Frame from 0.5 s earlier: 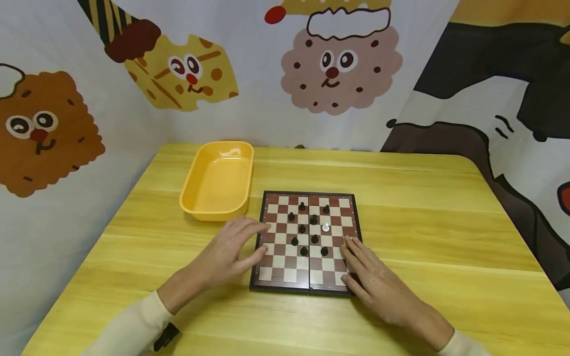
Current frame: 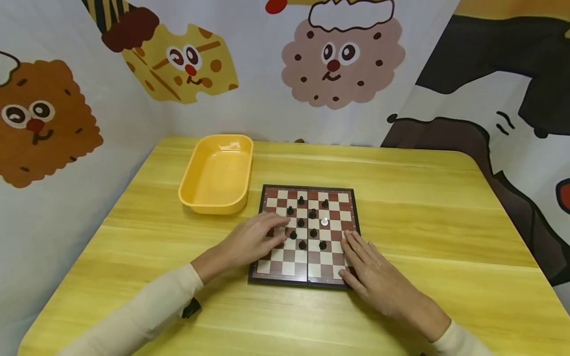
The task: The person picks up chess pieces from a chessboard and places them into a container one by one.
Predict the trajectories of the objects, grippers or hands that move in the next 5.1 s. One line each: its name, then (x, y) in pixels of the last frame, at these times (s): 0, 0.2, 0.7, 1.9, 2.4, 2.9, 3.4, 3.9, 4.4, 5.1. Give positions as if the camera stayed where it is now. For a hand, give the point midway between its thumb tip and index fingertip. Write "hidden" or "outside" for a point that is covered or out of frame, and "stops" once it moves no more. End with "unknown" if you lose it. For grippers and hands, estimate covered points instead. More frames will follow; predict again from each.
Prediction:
black chess piece: (293, 235) (293, 235) (293, 234) (289, 231) (258, 204) (230, 193) (213, 185) (211, 209) stops
left hand: (289, 229) (295, 230) (297, 235) (295, 227) (266, 199) (239, 185) (221, 175) (215, 173) (232, 175) (275, 209)
right hand: (343, 257) (343, 258) (343, 257) (337, 252) (337, 249) stops

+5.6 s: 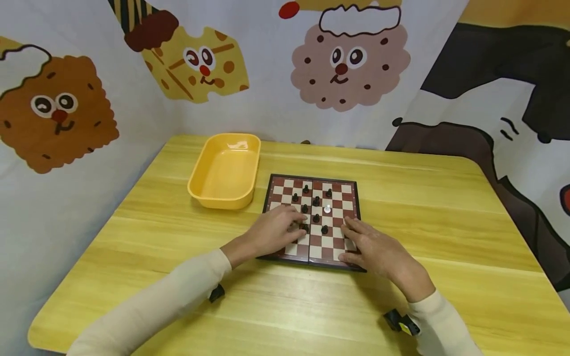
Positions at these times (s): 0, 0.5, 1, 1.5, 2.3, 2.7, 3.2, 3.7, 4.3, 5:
black chess piece: (305, 227) (304, 225) (284, 214) (256, 194) hidden hidden hidden (219, 197) stops
left hand: (308, 227) (309, 221) (291, 214) (260, 189) (233, 176) (234, 175) (265, 188) (293, 192) (299, 197) (296, 190)

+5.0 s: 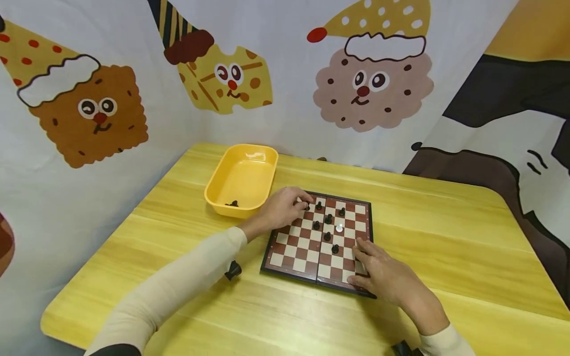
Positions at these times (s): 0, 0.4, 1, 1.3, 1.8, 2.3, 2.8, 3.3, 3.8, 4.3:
black chess piece: (306, 207) (302, 199) (283, 189) (268, 186) (249, 187) (240, 191) hidden hidden hidden (259, 203)
left hand: (311, 203) (305, 194) (285, 185) (271, 182) (251, 183) (241, 188) (248, 186) (273, 190) (310, 215) (320, 224)

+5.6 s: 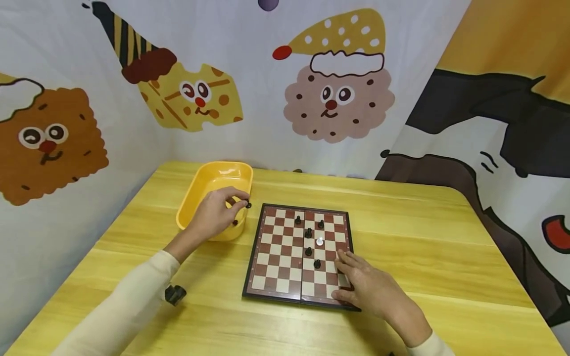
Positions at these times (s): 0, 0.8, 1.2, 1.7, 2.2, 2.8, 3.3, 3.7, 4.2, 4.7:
black chess piece: (248, 205) (228, 212) (235, 212) stops
black chess piece: (297, 220) (297, 220) (297, 220) (297, 220) (297, 220) (299, 218) (278, 202) (248, 197) (235, 206) (239, 210)
left hand: (250, 202) (227, 205) (238, 200) (272, 212) (294, 215) (303, 217) (281, 204) (251, 195) (237, 202) (234, 200)

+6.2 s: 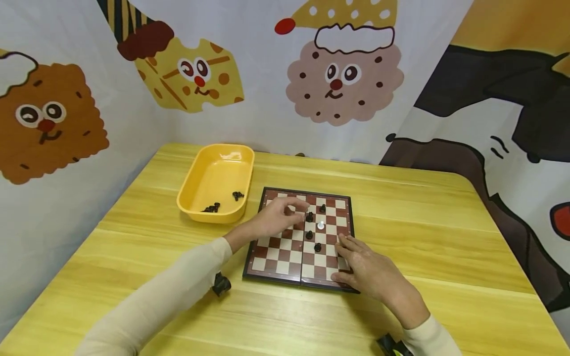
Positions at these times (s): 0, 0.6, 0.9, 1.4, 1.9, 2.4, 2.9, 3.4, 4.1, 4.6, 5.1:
tall black chess piece: (310, 217) (311, 216) (312, 216) (309, 216) (300, 201) (287, 192) (263, 183) (234, 187) (236, 200) stops
left hand: (308, 213) (315, 215) (316, 217) (313, 215) (303, 199) (291, 190) (267, 181) (238, 182) (237, 180) (274, 186) (303, 216)

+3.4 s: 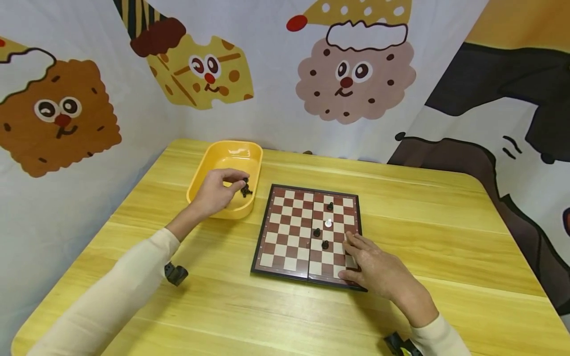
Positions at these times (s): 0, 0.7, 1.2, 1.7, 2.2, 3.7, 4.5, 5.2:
tall black chess piece: (245, 184) (247, 197) stops
black chess piece: (317, 232) (317, 232) (317, 232) (317, 232) (318, 231) (313, 223) (283, 193) (249, 183)
left hand: (247, 180) (247, 177) (283, 184) (312, 214) (324, 232) (319, 224) (285, 192) (251, 180)

